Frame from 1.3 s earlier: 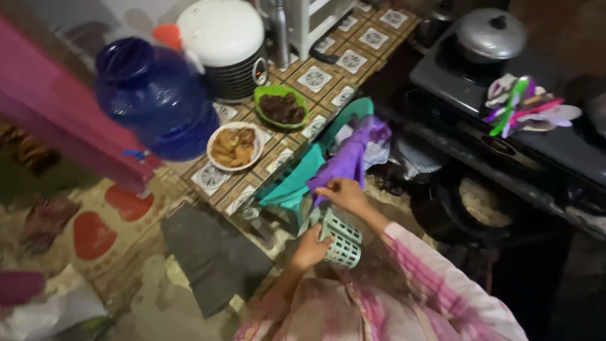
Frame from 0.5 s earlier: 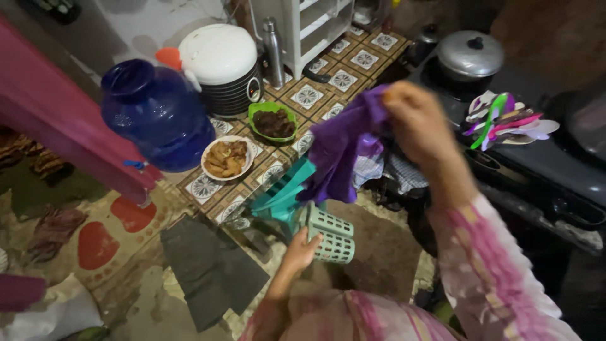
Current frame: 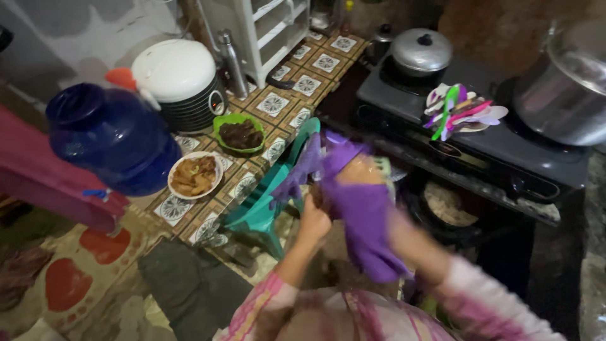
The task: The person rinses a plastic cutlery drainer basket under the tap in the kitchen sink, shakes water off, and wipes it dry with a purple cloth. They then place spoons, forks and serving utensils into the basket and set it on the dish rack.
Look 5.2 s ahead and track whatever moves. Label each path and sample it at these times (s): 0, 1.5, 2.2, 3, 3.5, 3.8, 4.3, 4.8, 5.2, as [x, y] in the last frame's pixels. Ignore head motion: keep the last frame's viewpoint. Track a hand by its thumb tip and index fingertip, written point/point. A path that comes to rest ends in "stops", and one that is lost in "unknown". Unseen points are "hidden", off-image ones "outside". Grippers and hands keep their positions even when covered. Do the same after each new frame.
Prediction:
green plastic cutlery basket: [383, 174] [383, 221] [485, 293] outside outside outside [595, 312] outside [596, 302]
purple cloth: [365, 216] [440, 230] [485, 326] outside outside outside outside outside outside
left hand: [331, 190]/[329, 180] [383, 258]/[398, 240] [472, 321]/[493, 309] outside outside outside outside/[592, 329] outside [595, 319]/[596, 313]
right hand: [362, 193]/[362, 173] [491, 205]/[477, 206] [511, 326]/[540, 323] outside outside outside outside outside outside

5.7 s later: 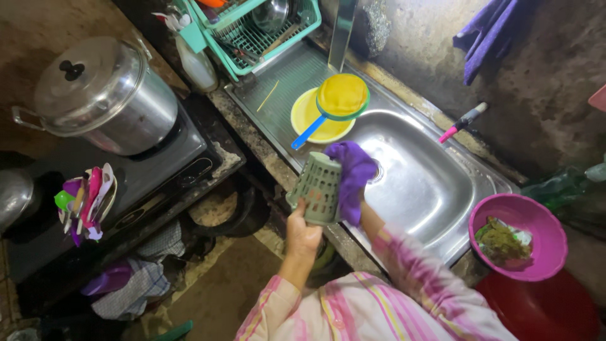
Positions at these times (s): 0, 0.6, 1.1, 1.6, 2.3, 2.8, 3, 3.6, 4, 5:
green plastic cutlery basket: [317, 188] [325, 202] [336, 216] [313, 222] [339, 222] [330, 235] [289, 182] [325, 172] [317, 222] [289, 194]
purple cloth: [354, 177] [360, 175] [356, 165] [339, 203] [356, 195] [363, 208] [357, 224] [371, 212] [355, 212] [319, 189]
left hand: [299, 199]/[309, 190] [298, 211]/[305, 200] [300, 216]/[313, 208] [297, 206]/[306, 203] [332, 219]/[323, 226] [297, 201]/[302, 209] [245, 182]/[265, 173] [286, 193]/[299, 183] [286, 183]/[301, 190] [264, 189]/[279, 190]
right hand: [349, 159]/[328, 160] [359, 158]/[339, 162] [353, 148]/[334, 150] [334, 157]/[333, 166] [329, 167]/[324, 169] [335, 173]/[332, 184] [327, 202]/[311, 196] [347, 153]/[333, 150] [325, 163]/[328, 177] [308, 198]/[313, 177]

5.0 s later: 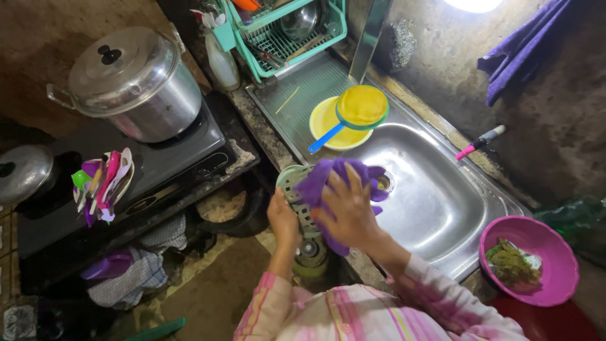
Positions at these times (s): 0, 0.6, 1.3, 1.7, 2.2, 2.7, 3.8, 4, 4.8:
green plastic cutlery basket: [301, 197] [302, 195] [316, 203] [348, 212] [322, 202] [329, 213] [300, 180] [337, 193] [303, 199]
purple cloth: [336, 192] [335, 183] [347, 218] [394, 240] [383, 239] [373, 245] [339, 213] [321, 212] [350, 224]
left hand: [277, 189]/[291, 192] [282, 191]/[290, 195] [341, 213]/[330, 220] [306, 197]/[314, 202] [275, 206]/[279, 191] [316, 198]/[309, 197] [280, 189]/[297, 182] [309, 188]/[306, 181] [277, 187]/[292, 183]
right hand: [325, 199]/[331, 180] [331, 211]/[326, 198] [344, 177]/[336, 185] [368, 190]/[342, 200] [381, 183]/[347, 189] [363, 183]/[326, 199] [351, 221]/[337, 212] [333, 231]/[330, 222] [353, 209]/[344, 203]

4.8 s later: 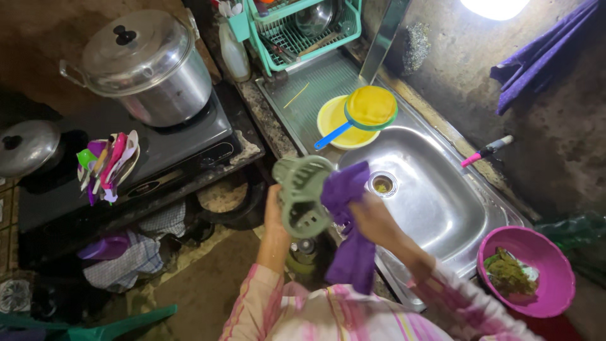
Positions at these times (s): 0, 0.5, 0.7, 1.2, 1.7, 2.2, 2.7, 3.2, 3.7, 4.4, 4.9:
green plastic cutlery basket: [305, 194] [324, 193] [325, 197] [306, 193] [323, 203] [288, 189] [317, 194] [292, 188] [328, 191] [329, 208] [298, 191]
purple cloth: [350, 223] [361, 237] [346, 241] [352, 216] [355, 223] [316, 246] [321, 226] [325, 207] [339, 259] [362, 179] [371, 154]
left hand: [281, 181]/[296, 178] [301, 183]/[304, 180] [298, 184]/[305, 180] [282, 184]/[295, 180] [308, 192]/[312, 189] [261, 188]/[275, 179] [291, 183]/[301, 173] [268, 184]/[279, 175] [300, 189]/[308, 186] [269, 198]/[295, 178] [278, 199]/[284, 193]
right hand: [354, 209]/[346, 202] [337, 213]/[324, 206] [343, 226]/[341, 223] [360, 215]/[351, 210] [325, 203]/[311, 194] [327, 248]/[315, 238] [345, 216]/[342, 213] [331, 214]/[321, 207] [327, 245]/[331, 238] [369, 160]/[363, 155] [373, 147]/[373, 140]

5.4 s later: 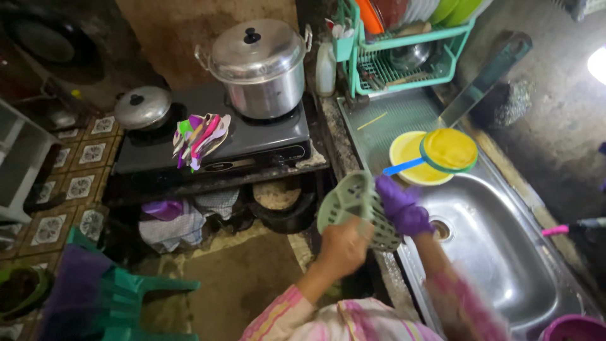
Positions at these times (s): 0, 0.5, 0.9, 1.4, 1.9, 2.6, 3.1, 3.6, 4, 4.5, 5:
green plastic cutlery basket: [360, 212] [384, 212] [355, 194] [357, 227] [273, 284] [192, 309] [169, 257] [194, 192] [165, 165] [179, 158] [187, 160]
purple cloth: [402, 206] [430, 219] [393, 243] [401, 191] [304, 222] [69, 319] [70, 335] hidden hidden hidden hidden
wooden-handled utensil: hidden hidden hidden hidden hidden [198, 130] [198, 130] [198, 130] [201, 128] [232, 136] [190, 128]
left hand: [372, 228]/[361, 230] [381, 234]/[375, 236] [378, 229]/[372, 229] [362, 252]/[354, 247] [292, 285]/[287, 278] [210, 332]/[210, 327] [164, 291]/[165, 282] [194, 216]/[150, 187] [174, 187]/[141, 170] [181, 176]/[165, 161] [190, 182]/[172, 163]
right hand: [380, 194]/[377, 186] [398, 206]/[388, 203] [381, 224]/[377, 226] [415, 183]/[403, 184] [303, 202]/[306, 195] [59, 328]/[57, 313] [172, 243]/[179, 224] [213, 179]/[212, 176] [218, 148]/[216, 146] [241, 153]/[252, 142] [199, 150]/[205, 148]

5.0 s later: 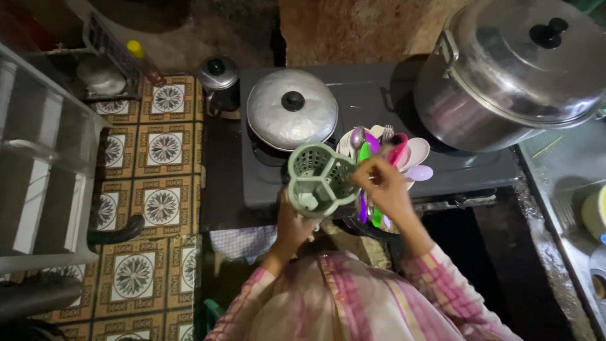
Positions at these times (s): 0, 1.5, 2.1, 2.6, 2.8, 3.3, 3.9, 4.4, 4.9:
wooden-handled utensil: [381, 159] [348, 184] [344, 195] stops
lavender plastic spoon: [417, 173] [388, 168] [344, 186] [346, 187] [346, 187] [349, 191] stops
pink plastic serving spoon: [398, 149] [398, 149] [398, 149] [398, 149] [398, 149] [397, 157] [398, 155] [412, 133] [337, 164]
right hand: [354, 176]/[358, 171] [404, 174]/[412, 156] [368, 203]/[374, 187] [376, 193]/[383, 176] [387, 180]/[395, 173] [399, 149]/[410, 139] [400, 148]/[410, 140] [421, 128]/[432, 109] [358, 156]/[360, 138]

